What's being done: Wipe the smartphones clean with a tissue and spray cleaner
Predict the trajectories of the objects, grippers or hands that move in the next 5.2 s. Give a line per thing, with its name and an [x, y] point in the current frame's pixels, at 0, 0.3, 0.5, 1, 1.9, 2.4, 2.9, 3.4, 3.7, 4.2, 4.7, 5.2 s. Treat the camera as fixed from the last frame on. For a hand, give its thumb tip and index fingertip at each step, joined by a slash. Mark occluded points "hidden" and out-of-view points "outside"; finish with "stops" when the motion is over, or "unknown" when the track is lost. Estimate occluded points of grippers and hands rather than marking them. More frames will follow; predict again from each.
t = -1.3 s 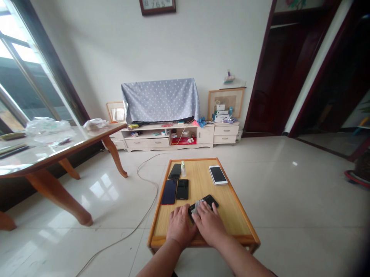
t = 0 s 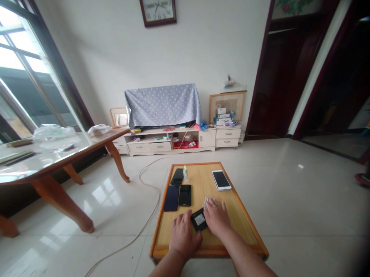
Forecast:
white tissue: [206, 202] [195, 209] [208, 202] [212, 207] [213, 212] [206, 221] [205, 220] [200, 224] [210, 210] [208, 202] [212, 201] [203, 216]
right hand: [204, 209]/[202, 203] [198, 215]/[195, 209] [206, 211]/[206, 203] [208, 216]/[208, 210] [210, 220]/[208, 216] [201, 231]/[201, 224] [200, 229]/[199, 223] [194, 233]/[193, 228] [206, 216]/[204, 216] [206, 208]/[205, 204] [212, 206]/[211, 200] [202, 226]/[198, 220]

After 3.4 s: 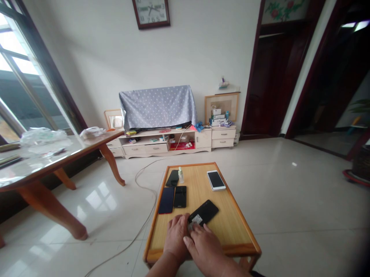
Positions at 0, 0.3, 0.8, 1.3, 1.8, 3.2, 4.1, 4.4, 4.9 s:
white tissue: [193, 225] [203, 211] [202, 203] [206, 202] [197, 218] [189, 212] [203, 210] [206, 214] [212, 215]
left hand: [193, 240]/[190, 217] [192, 236]/[190, 217] [193, 233]/[190, 216] [196, 233]/[189, 215] [191, 232]/[189, 216] [191, 231]/[188, 213] [194, 234]/[189, 215] stops
right hand: [187, 235]/[187, 230] [199, 217]/[197, 218] [200, 209]/[199, 205] [206, 207]/[205, 201] [195, 228]/[191, 222] [189, 219]/[186, 213] [201, 219]/[200, 212] [204, 222]/[202, 216] [208, 223]/[209, 216]

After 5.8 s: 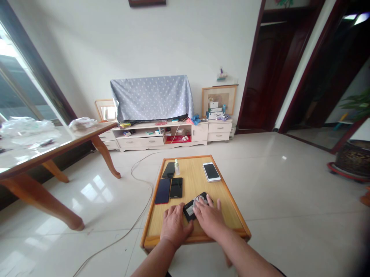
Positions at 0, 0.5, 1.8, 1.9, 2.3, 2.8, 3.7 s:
white tissue: [199, 201] [198, 197] [198, 204] [198, 204] [195, 206] [193, 207] [202, 204]
right hand: [194, 209]/[193, 203] [193, 204]/[192, 200] [203, 201]/[199, 197] [205, 198]/[202, 195] [197, 195]/[196, 199] [199, 194]/[197, 198] [205, 199]/[203, 201]

